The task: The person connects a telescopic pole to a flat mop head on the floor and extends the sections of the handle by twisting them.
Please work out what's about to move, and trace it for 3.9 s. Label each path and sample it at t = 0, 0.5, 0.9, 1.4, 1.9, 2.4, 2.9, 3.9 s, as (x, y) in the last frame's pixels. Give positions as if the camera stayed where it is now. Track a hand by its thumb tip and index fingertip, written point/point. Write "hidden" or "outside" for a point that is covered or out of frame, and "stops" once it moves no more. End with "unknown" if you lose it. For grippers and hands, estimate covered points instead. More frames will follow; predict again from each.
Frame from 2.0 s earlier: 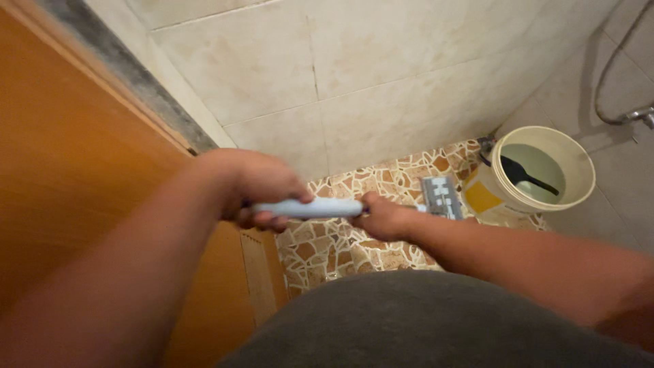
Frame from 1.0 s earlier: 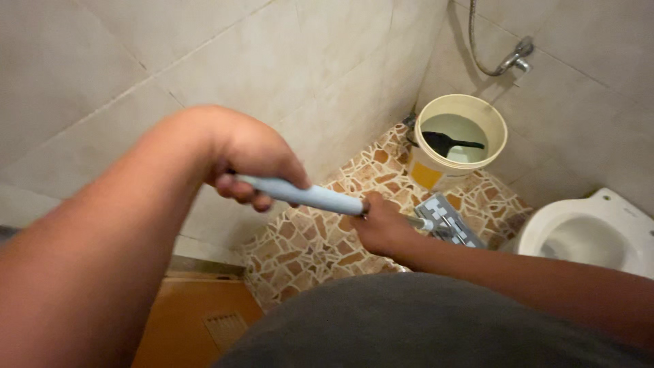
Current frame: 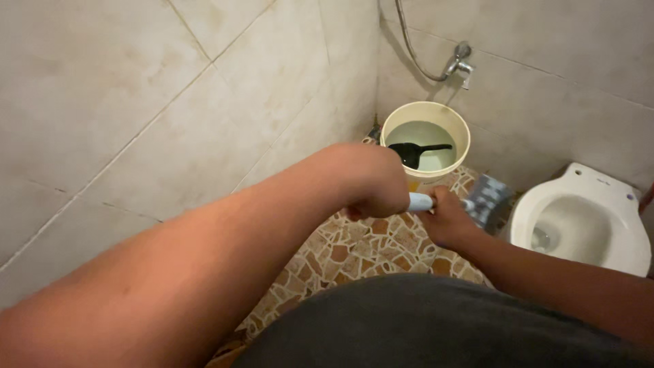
flat mop with light blue grip: (427, 202) (339, 202) (294, 223) (344, 295) (380, 315) (465, 343) outside (402, 351)
left hand: (370, 207)/(361, 216) (279, 185)/(235, 196) (219, 178)/(186, 184) (285, 255)/(259, 262) (318, 284)/(300, 283) (396, 340)/(401, 327) outside/(404, 349) (321, 307)/(331, 320)
right hand: (416, 210)/(425, 202) (337, 214)/(347, 207) (294, 229)/(311, 227) (343, 294)/(357, 292) (375, 315)/(388, 313) (449, 332)/(463, 324) (448, 356)/(463, 350) (390, 343)/(403, 336)

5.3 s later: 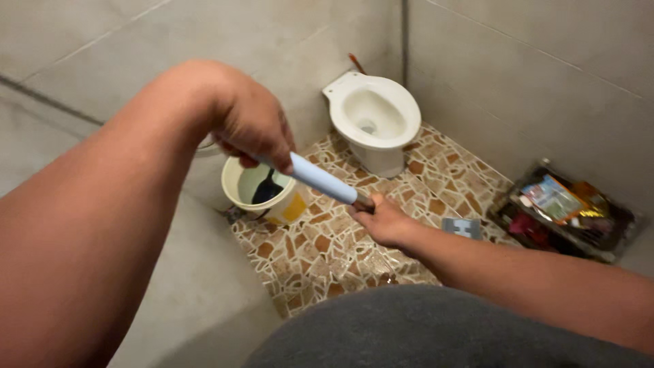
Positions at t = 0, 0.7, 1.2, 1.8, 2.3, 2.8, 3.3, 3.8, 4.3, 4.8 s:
flat mop with light blue grip: (361, 200) (401, 154) (384, 146) (386, 160) (348, 160) (356, 143) (391, 140) (405, 141) (404, 143) (339, 207)
left hand: (291, 174)/(279, 180) (340, 104)/(350, 101) (327, 97)/(336, 97) (331, 112)/(332, 115) (284, 122)/(275, 124) (301, 127)/(291, 137) (350, 135)/(341, 152) (366, 155)/(364, 159) (377, 156)/(372, 171) (286, 220)/(277, 238)
right hand: (349, 212)/(364, 211) (387, 173)/(402, 177) (378, 169)/(390, 173) (385, 186)/(395, 188) (350, 186)/(354, 190) (349, 167)/(367, 148) (382, 165)/(396, 156) (393, 161)/(398, 148) (401, 163)/(406, 147) (338, 219)/(350, 206)

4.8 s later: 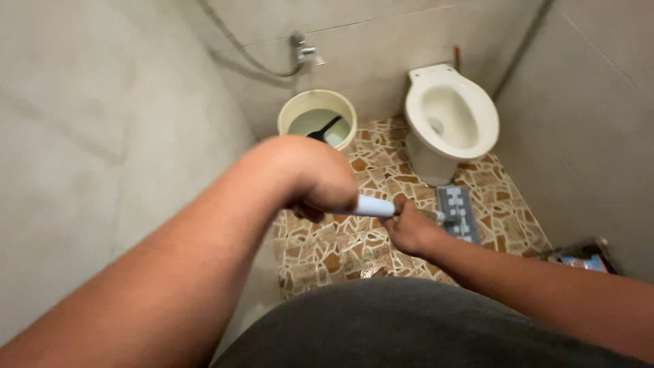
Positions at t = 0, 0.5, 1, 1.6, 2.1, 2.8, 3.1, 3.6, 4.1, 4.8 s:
flat mop with light blue grip: (393, 210) (326, 209) (352, 166) (335, 156) (347, 157) (330, 200) (336, 219) (399, 234) (421, 200) (452, 169)
left hand: (346, 203)/(330, 217) (258, 226)/(247, 240) (329, 201)/(323, 202) (318, 186)/(310, 194) (328, 182)/(317, 194) (290, 225)/(263, 244) (285, 240)/(261, 256) (357, 249)/(345, 267) (377, 211)/(367, 215) (430, 188)/(415, 193)
right hand: (380, 217)/(396, 210) (320, 219)/(337, 204) (343, 193)/(352, 164) (324, 184)/(332, 155) (342, 177)/(344, 158) (320, 219)/(332, 194) (321, 237)/(339, 214) (387, 247)/(401, 228) (403, 214)/(419, 198) (429, 185)/(441, 174)

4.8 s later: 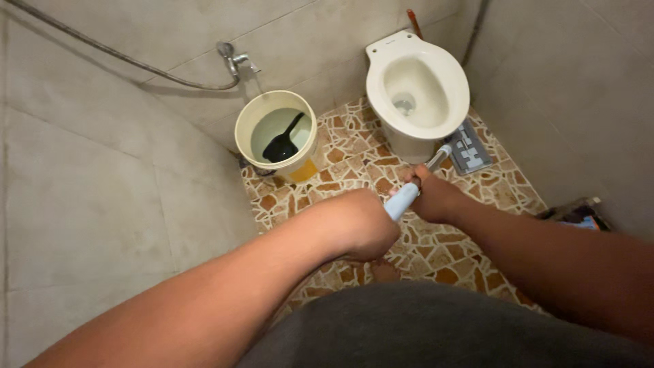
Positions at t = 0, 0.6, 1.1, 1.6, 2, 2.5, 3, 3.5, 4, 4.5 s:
flat mop with light blue grip: (416, 188) (431, 184) (445, 221) (411, 244) (375, 267) (360, 292) (363, 308) (403, 317) (393, 317) (381, 282)
left hand: (384, 235)/(372, 237) (408, 221)/(384, 234) (412, 267)/(390, 277) (369, 295)/(345, 307) (318, 326)/(306, 332) (294, 364)/outside (290, 358)/outside (336, 356)/outside (319, 357)/outside (316, 326)/(298, 334)
right hand: (398, 200)/(410, 182) (419, 195)/(425, 179) (428, 226)/(437, 208) (398, 247)/(407, 226) (366, 265)/(379, 245) (345, 284)/(361, 258) (346, 294)/(370, 275) (377, 303)/(403, 284) (378, 305)/(397, 285) (367, 280)/(381, 261)

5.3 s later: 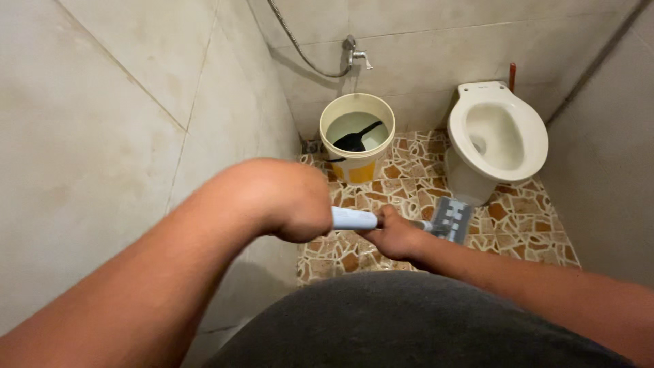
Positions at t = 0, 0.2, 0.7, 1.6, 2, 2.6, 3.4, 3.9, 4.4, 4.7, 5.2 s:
flat mop with light blue grip: (377, 221) (353, 211) (394, 174) (349, 190) (368, 215) (403, 227) (396, 225) (341, 197) (388, 177) (400, 175) (468, 105)
left hand: (315, 227)/(298, 230) (288, 218)/(275, 223) (359, 202)/(356, 198) (300, 216)/(289, 221) (315, 235)/(290, 246) (350, 236)/(323, 240) (340, 225)/(318, 238) (285, 212)/(270, 234) (369, 196)/(362, 213) (393, 180)/(387, 196) (432, 113)/(411, 119)
right hand: (356, 232)/(374, 220) (334, 224)/(350, 209) (382, 190)/(385, 177) (341, 210)/(348, 194) (352, 228)/(365, 215) (386, 240)/(398, 229) (390, 238)/(399, 232) (336, 216)/(343, 206) (378, 194)/(381, 175) (386, 191)/(388, 172) (442, 151)/(459, 136)

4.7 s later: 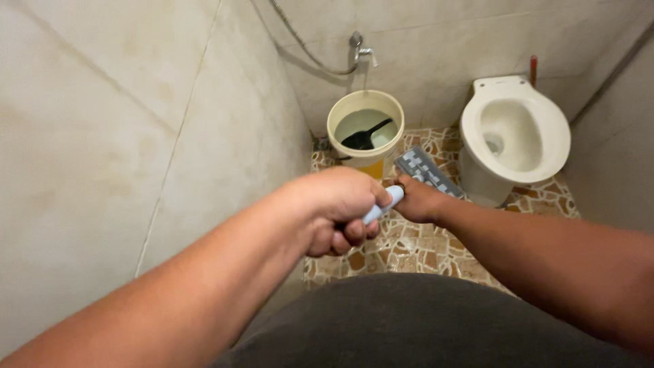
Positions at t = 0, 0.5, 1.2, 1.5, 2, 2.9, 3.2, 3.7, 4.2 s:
flat mop with light blue grip: (400, 191) (470, 124) (500, 104) (502, 76) (487, 61) (488, 97) (471, 119) (501, 103) (495, 101)
left hand: (387, 201)/(379, 219) (430, 132)/(409, 138) (499, 96)/(480, 100) (501, 67)/(487, 72) (513, 20)/(501, 35) (539, 54)/(522, 62) (525, 78)/(497, 92) (537, 64)/(539, 85) (564, 59)/(544, 72)
right hand: (386, 205)/(391, 185) (444, 168)/(465, 152) (540, 134)/(537, 140) (537, 112)/(529, 120) (496, 101)/(483, 86) (477, 120)/(454, 131) (460, 155)/(431, 164) (483, 152)/(451, 163) (491, 150)/(471, 160)

